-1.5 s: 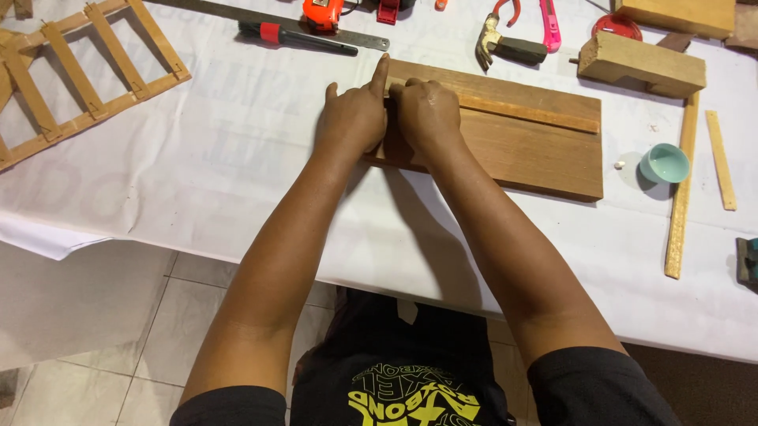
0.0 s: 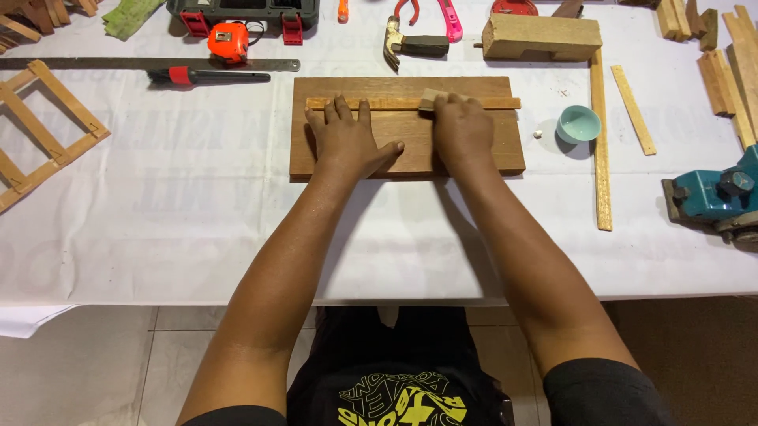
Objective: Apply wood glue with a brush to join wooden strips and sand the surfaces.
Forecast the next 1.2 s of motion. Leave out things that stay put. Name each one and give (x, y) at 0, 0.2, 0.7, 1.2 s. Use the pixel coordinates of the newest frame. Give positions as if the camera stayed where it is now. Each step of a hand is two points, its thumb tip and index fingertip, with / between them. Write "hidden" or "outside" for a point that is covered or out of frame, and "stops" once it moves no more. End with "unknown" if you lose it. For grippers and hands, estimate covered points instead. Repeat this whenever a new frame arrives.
small wooden sanding block: (441, 102) (393, 112) (485, 100) (394, 116)
right hand: (440, 101)/(442, 110) (402, 116)/(400, 110) (488, 103)/(488, 101) (403, 122)/(400, 116)

